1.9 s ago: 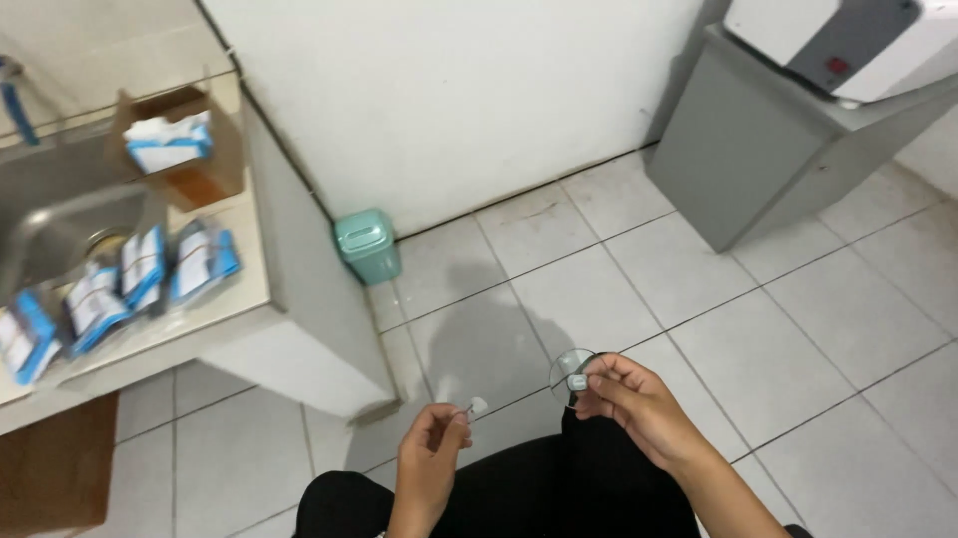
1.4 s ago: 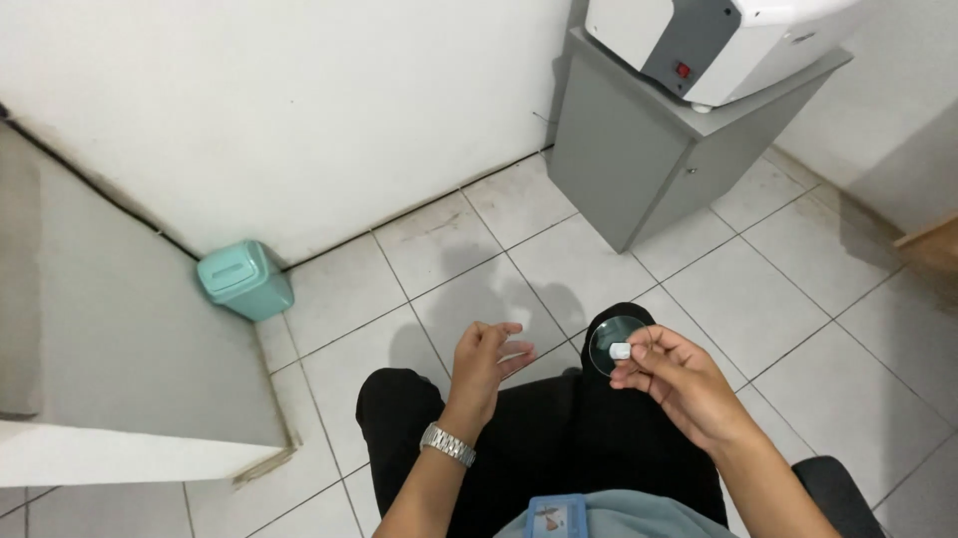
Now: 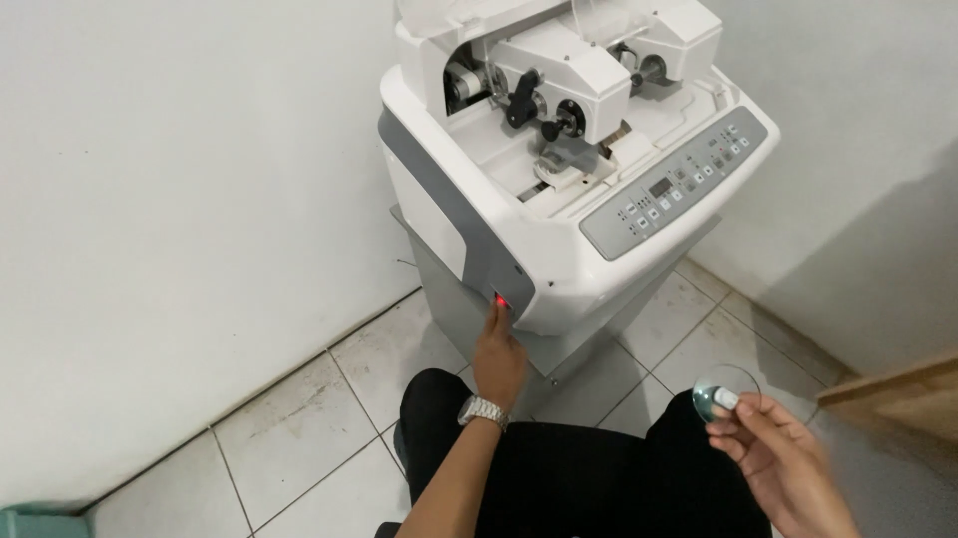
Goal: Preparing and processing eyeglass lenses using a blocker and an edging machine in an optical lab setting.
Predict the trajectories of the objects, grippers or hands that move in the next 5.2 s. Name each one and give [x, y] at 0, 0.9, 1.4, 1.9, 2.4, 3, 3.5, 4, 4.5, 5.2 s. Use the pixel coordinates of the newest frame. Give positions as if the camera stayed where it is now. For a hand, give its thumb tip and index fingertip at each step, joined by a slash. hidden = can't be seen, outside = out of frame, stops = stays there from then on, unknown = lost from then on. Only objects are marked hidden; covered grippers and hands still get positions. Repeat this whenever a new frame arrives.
round lens blank with white block: [726, 398] [640, 93] [632, 94] [630, 87] [633, 87] stops
left hand: [506, 339]/[503, 299] [528, 276]/[530, 262] [497, 310]/[501, 297] [539, 288]/[550, 274] [584, 269]/[589, 247] [578, 308]/[574, 276] [678, 350]/[700, 328] [680, 345]/[694, 348] [666, 348]/[673, 352] [700, 339]/[692, 328]
right hand: [744, 411]/[731, 402] [655, 89]/[656, 90] [636, 90]/[636, 95] [643, 87]/[635, 85] [665, 100]/[639, 85] [762, 167]/[735, 162] [760, 176]/[731, 165] [760, 148]/[727, 147] [654, 83]/[670, 104] [647, 91]/[661, 107]

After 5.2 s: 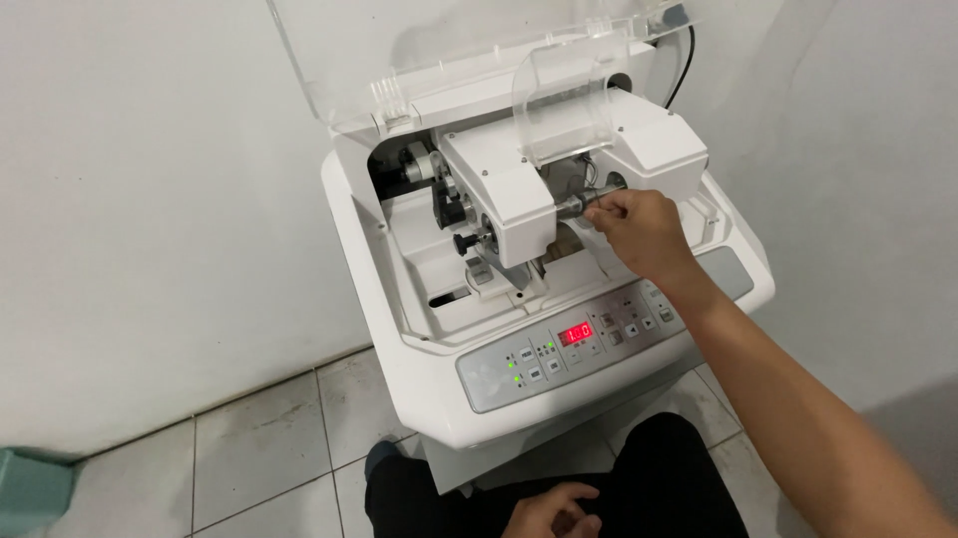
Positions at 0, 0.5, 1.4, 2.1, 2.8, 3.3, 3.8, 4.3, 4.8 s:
left hand: [597, 517]/[601, 495] [487, 419]/[553, 425] [471, 249]/[461, 243] [463, 226]/[466, 276] [457, 249]/[456, 241] [441, 228]/[473, 273] [465, 234]/[471, 244] [453, 231]/[476, 253] [455, 238]/[468, 251]
right hand: [590, 212]/[603, 233] [615, 234]/[607, 215] [619, 375]/[600, 382] [484, 247]/[497, 264] [486, 248]/[498, 261] [481, 246]/[494, 255] [481, 246]/[495, 258] stops

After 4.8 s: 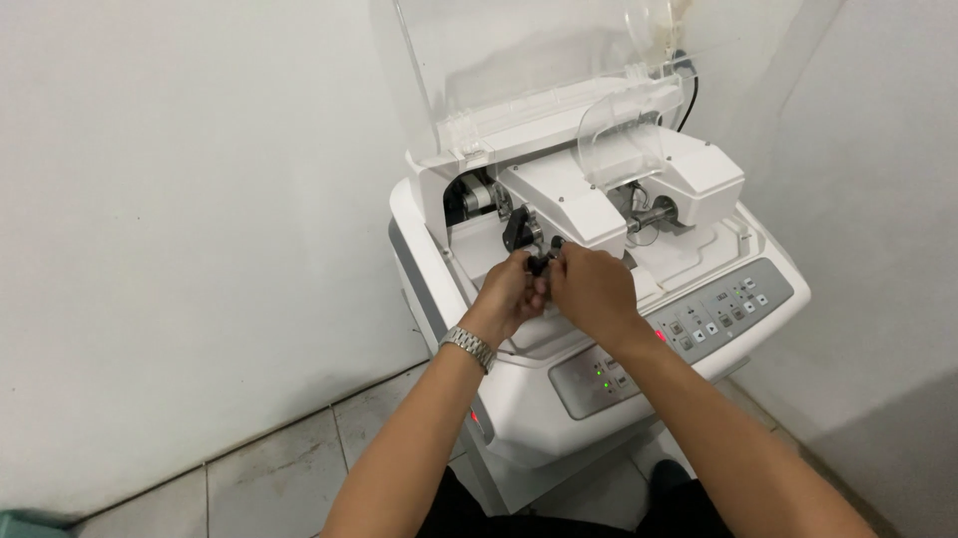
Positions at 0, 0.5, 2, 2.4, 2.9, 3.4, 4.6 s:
clear template lens: hidden hidden [538, 277] [536, 275] [531, 292] [572, 317] [547, 268]
black clamp knob: [536, 265] [533, 263] [525, 297] [517, 302] [510, 318] hidden hidden
left hand: [530, 258]/[541, 270] [526, 252]/[545, 271] [523, 255]/[541, 277] [515, 258]/[532, 275] [519, 272]/[533, 286] [569, 305]/[587, 314] [542, 282]/[560, 287]
right hand: [558, 260]/[568, 278] [558, 260]/[570, 275] [551, 259]/[566, 280] [555, 262]/[569, 285] [643, 329]/[621, 280] [577, 302]/[576, 312] [563, 261]/[579, 274]

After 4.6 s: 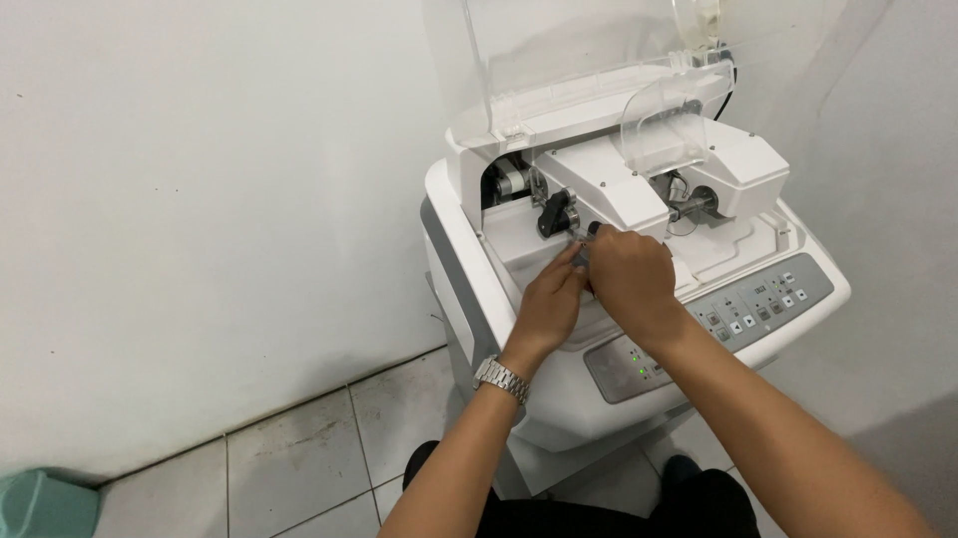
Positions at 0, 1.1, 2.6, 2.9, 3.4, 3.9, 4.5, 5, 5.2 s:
black clamp knob: hidden hidden [605, 277] [589, 253] [581, 253] [584, 251] [589, 250] stops
left hand: [581, 265]/[597, 272] [650, 363]/[659, 378] [618, 285]/[595, 271] [590, 251]/[582, 251] [580, 246]/[577, 254] [586, 248]/[572, 243] [595, 246]/[579, 243] [590, 234]/[593, 229] [565, 231]/[572, 229]
right hand: [598, 247]/[614, 261] [671, 368]/[665, 337] [706, 382]/[681, 360] [716, 386]/[686, 351] [706, 393]/[674, 354] stops

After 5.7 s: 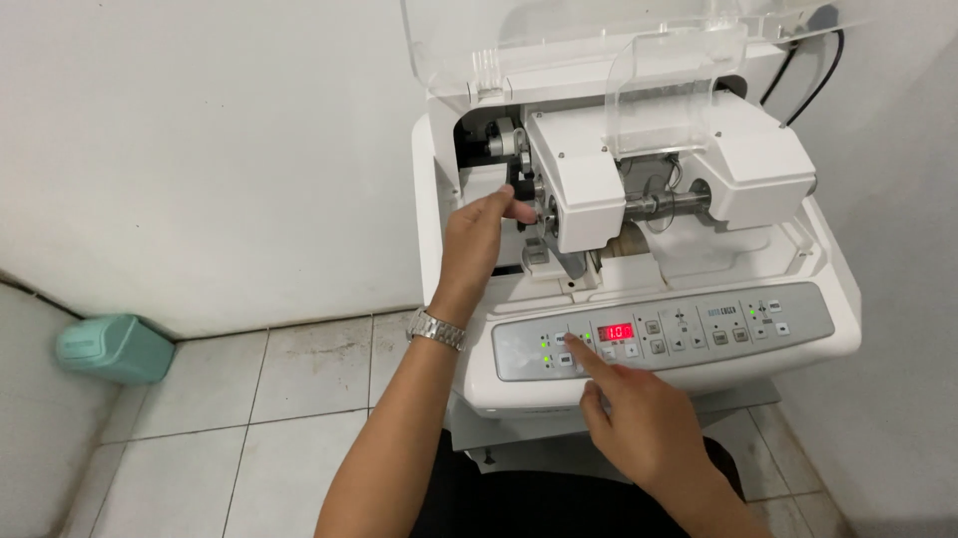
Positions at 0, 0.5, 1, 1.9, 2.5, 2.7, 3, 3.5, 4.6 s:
small clear splash guard: [660, 97] [660, 97] [660, 97] [660, 97] [660, 97] [660, 97] [660, 97] [666, 94] [678, 184]
left hand: [506, 188]/[532, 219] [512, 195]/[525, 200] [526, 216]/[532, 204] [532, 204]/[512, 235] [543, 187]/[511, 209] [549, 151]/[535, 162] [643, 120]/[619, 55] [678, 94]/[644, 4] [679, 242]/[685, 131]
right hand: [593, 392]/[568, 340] [581, 391]/[568, 341] [632, 406]/[622, 354] [633, 399]/[627, 350] [656, 403]/[642, 347] [643, 400]/[626, 347] [655, 404]/[634, 353] [649, 409]/[632, 352] [634, 405]/[629, 349]

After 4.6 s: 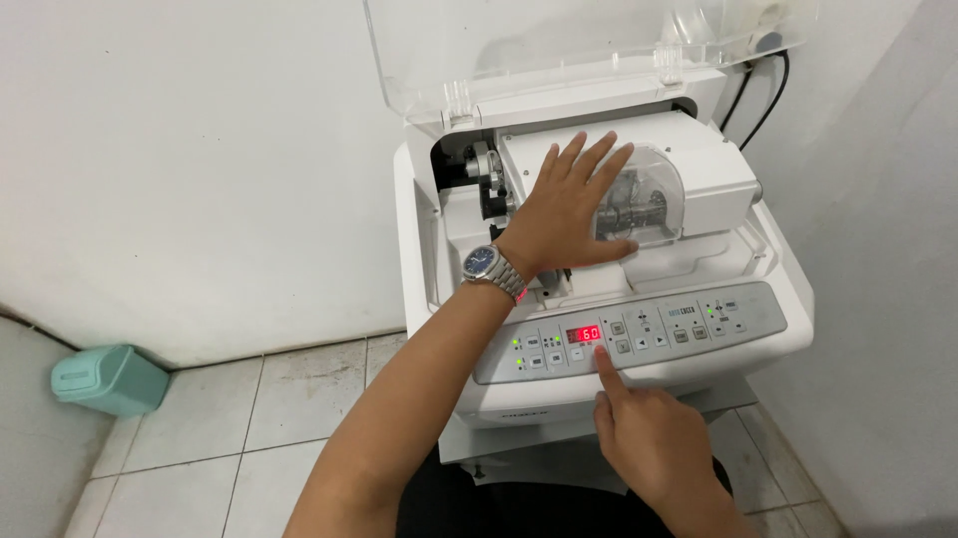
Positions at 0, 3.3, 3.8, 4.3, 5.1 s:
small clear splash guard: [635, 197] hidden [587, 203] [587, 203] hidden
large clear machine lid: [576, 45] [555, 174] [558, 211] [522, 211] hidden
left hand: [634, 249]/[629, 148] [602, 245]/[604, 223] [572, 309]/[585, 286] [353, 423]/[371, 385] outside

